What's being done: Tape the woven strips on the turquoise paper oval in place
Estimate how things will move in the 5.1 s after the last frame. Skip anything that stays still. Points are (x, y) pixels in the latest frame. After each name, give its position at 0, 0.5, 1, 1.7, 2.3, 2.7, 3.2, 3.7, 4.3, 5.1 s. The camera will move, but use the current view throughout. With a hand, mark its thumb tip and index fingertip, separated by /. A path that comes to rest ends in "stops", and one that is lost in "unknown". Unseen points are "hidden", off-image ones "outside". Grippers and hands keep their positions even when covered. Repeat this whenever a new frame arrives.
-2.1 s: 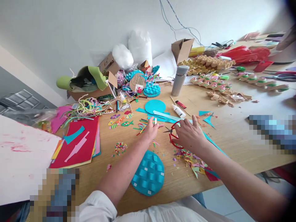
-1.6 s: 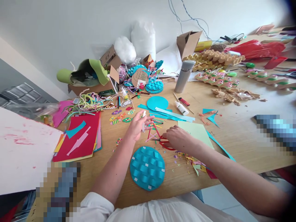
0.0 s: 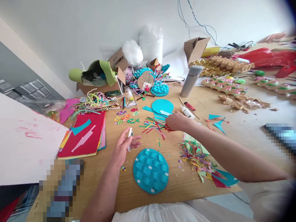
red-handled scissors: (167, 128) (162, 117) (154, 117) (157, 132) (158, 146) (158, 146) (159, 146) (159, 146) (155, 141) (156, 144)
roll of white tape: (130, 136) (131, 135) (133, 135) (136, 136) (139, 139) (140, 140) (141, 140) (141, 141) (135, 140) (116, 132)
left hand: (135, 136)/(131, 128) (136, 137)/(132, 128) (137, 137)/(133, 127) (138, 140)/(138, 131) (141, 146)/(142, 132) (142, 147)/(143, 133) (143, 148)/(144, 134) (143, 148)/(145, 134) (137, 147)/(137, 132) (118, 136)/(119, 128)
right hand: (169, 129)/(169, 126) (163, 119)/(162, 119) (154, 119)/(155, 119) (149, 130)/(156, 132) (148, 149)/(159, 149) (148, 149)/(161, 149) (148, 148)/(161, 149) (149, 149)/(163, 149) (153, 140)/(160, 143) (155, 142)/(160, 144)

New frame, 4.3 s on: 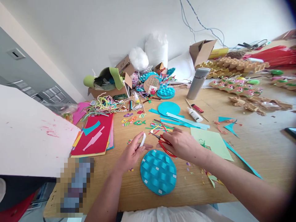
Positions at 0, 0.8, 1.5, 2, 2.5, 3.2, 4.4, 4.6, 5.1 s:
red-handled scissors: (162, 142) (163, 144) (162, 153) (178, 142) (183, 140) (184, 142) stops
roll of white tape: (142, 141) (123, 133) (119, 133) stops
small piece of white tape: (152, 131) (151, 136) (149, 147) (148, 143) (158, 151) (159, 148) (166, 154) (166, 154) hidden
left hand: (145, 147)/(145, 132) (126, 136)/(127, 130) (150, 147)/(148, 148) (149, 143)/(147, 143) (158, 150)/(156, 149) (161, 150)/(158, 149) (158, 157)/(165, 152) (157, 156)/(164, 151) (153, 155)/(162, 145)
right hand: (161, 141)/(167, 144) (162, 142)/(167, 144) (164, 148)/(167, 151) (181, 144)/(185, 145) (167, 148)/(168, 150) (161, 151)/(162, 153) (169, 158)/(169, 159) (169, 158)/(170, 160) (170, 159)/(172, 162)

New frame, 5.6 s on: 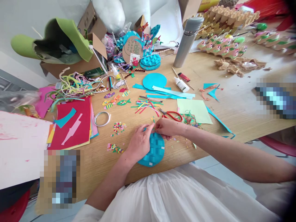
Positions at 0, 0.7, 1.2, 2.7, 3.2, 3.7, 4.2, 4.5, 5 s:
turquoise woven paper oval with tape tabs: (151, 147) (151, 148) (151, 148) (147, 149) (145, 150) (147, 152) (136, 124) (124, 115) (128, 117)
small piece of white tape: hidden hidden hidden (154, 132) (152, 131) (151, 126) (138, 100) hidden hidden
left hand: (145, 137)/(154, 124) (145, 137)/(154, 125) (147, 136)/(154, 125) (127, 143)/(131, 132) (126, 152)/(124, 141) (129, 151)/(126, 141) (118, 125)/(114, 118) (110, 121)/(107, 116) (114, 121)/(111, 117)
right hand: (157, 133)/(162, 136) (157, 133)/(160, 137) (156, 132)/(159, 137) (159, 129)/(164, 135) (160, 139)/(161, 140) (164, 135)/(160, 133) (157, 108)/(152, 113) (142, 103)/(138, 109) (143, 106)/(141, 111)

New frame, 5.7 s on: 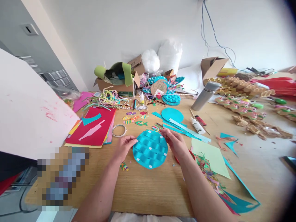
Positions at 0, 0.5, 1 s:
turquoise woven paper oval with tape tabs: (150, 149) (153, 162) (152, 164)
left hand: (138, 140)/(138, 143) (143, 147)/(143, 149) (143, 147)/(142, 150)
right hand: (166, 129)/(160, 131) (156, 140)/(157, 146) (155, 141)/(157, 147)

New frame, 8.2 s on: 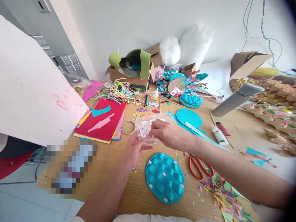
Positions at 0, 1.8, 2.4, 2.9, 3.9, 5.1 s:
clear plastic bag of small white pieces: (147, 128) (177, 82) (165, 85) (158, 88) hidden hidden
left hand: (149, 137)/(147, 128) (145, 134)/(141, 130) unknown
right hand: (155, 134)/(151, 138) (187, 86)/(186, 91) unknown

